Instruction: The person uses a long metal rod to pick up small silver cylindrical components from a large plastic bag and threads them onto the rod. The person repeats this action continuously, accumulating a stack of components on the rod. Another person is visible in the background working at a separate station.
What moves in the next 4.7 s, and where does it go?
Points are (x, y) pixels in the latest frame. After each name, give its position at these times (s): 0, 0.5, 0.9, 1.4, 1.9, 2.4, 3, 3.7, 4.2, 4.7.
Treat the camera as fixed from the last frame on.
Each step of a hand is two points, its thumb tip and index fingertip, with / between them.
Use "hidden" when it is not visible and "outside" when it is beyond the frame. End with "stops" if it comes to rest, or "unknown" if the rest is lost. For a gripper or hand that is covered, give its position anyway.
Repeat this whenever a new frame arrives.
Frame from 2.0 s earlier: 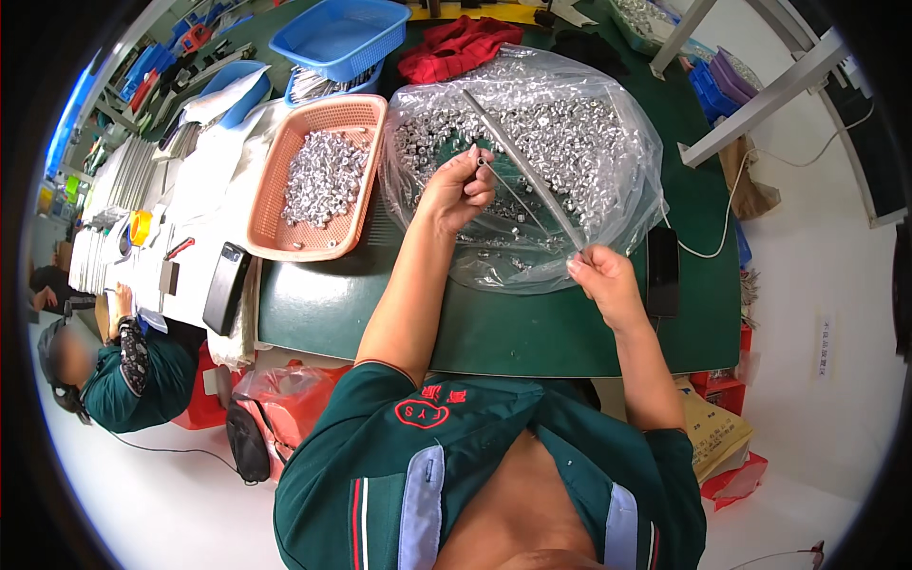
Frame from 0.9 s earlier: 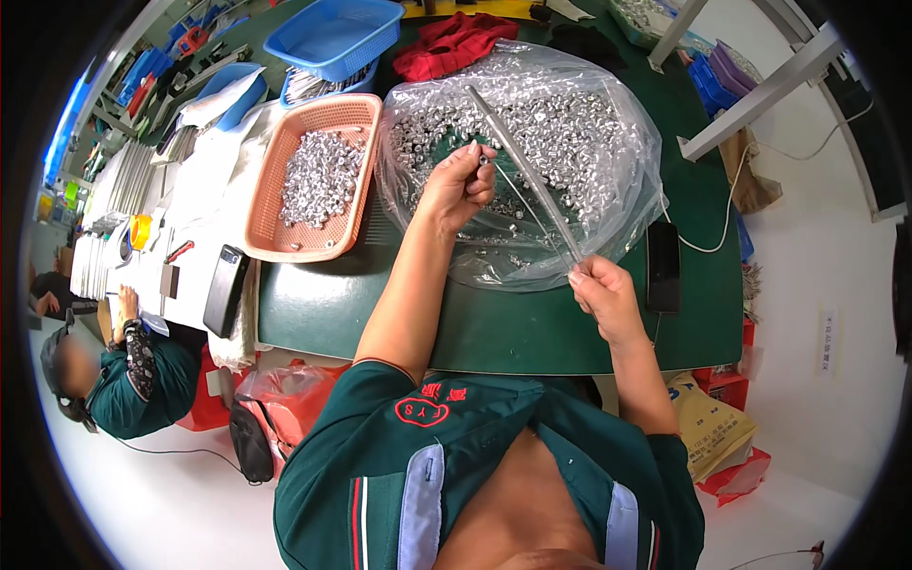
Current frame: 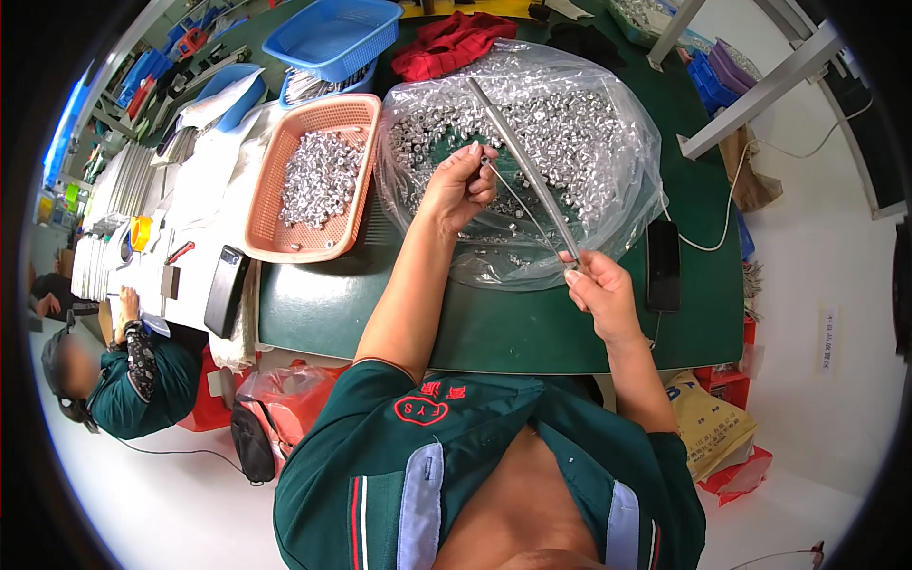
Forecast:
long metal rod: (529, 168) (580, 165) (578, 171) (555, 206) (537, 220) (537, 221) (540, 224) (532, 238) (533, 237) (543, 236)
thin metal wire: (526, 211) (516, 220) (529, 225) (549, 223) (566, 221) (570, 226) (570, 229) (573, 239) stops
left hand: (474, 145)/(489, 155) (472, 148)/(483, 159) (461, 143)/(475, 152) (471, 146)/(481, 152) (472, 147)/(482, 155) (474, 148)/(477, 158) (423, 131)/(483, 139) (480, 155)/(481, 127) (476, 153)/(495, 157) (484, 157)/(499, 161)
right hand: (568, 276)/(561, 258) (581, 276)/(564, 263) (583, 280)/(572, 268) (596, 271)/(597, 270) (588, 290)/(587, 289) (595, 295)/(597, 290) (587, 298)/(588, 303) (581, 309)/(581, 311) (578, 309)/(579, 310) (590, 308)/(592, 306)

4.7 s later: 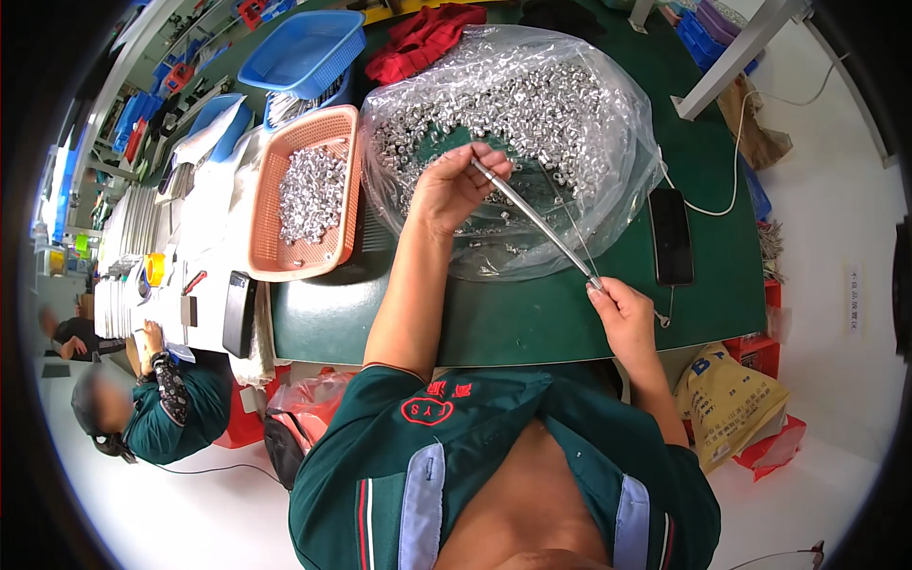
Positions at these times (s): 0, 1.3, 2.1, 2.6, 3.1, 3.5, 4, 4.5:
long metal rod: (539, 221) (555, 220) (549, 225) (553, 222) (571, 220) (558, 225) (544, 227) (509, 228)
left hand: (465, 149)/(481, 150) (461, 152)/(472, 146) (483, 154)/(488, 147) (502, 158)/(520, 162) (507, 219)/(501, 209) (468, 153)/(475, 149) (471, 154)/(480, 149) (429, 167)/(423, 155)
right hand: (595, 290)/(598, 288) (602, 297)/(600, 296) (590, 303)/(586, 301) (588, 294)/(581, 294) (601, 294)/(596, 295) (597, 301)/(593, 303) (591, 305)/(587, 306) (567, 301)/(568, 302)

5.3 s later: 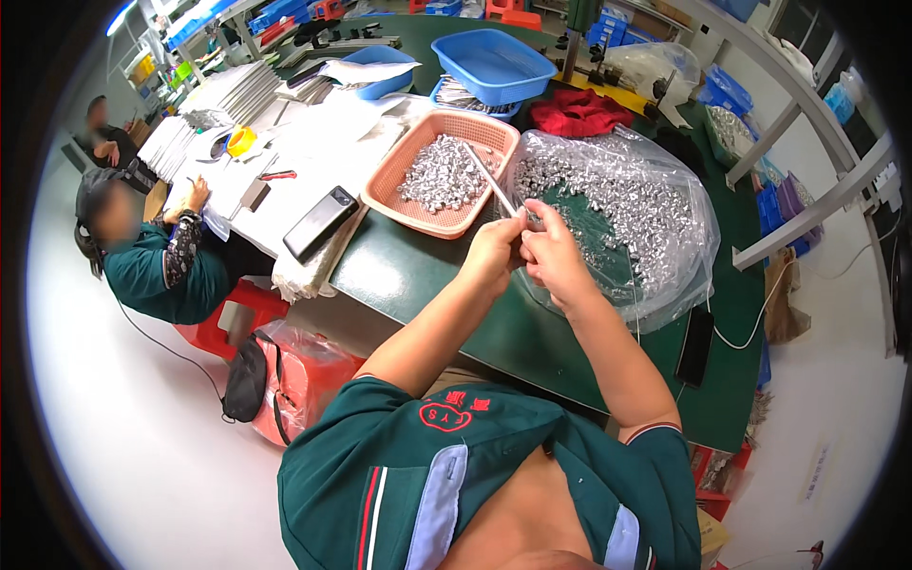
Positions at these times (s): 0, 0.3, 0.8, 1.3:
long metal rod: (499, 192) (521, 217) (663, 263) (638, 285)
left hand: (517, 211)/(536, 228) (490, 165)/(509, 183) (573, 187)/(569, 203) (604, 250)/(613, 241)
right hand: (526, 236)/(525, 206) (555, 289)/(554, 250) (637, 344)/(629, 355) (623, 355)/(616, 368)

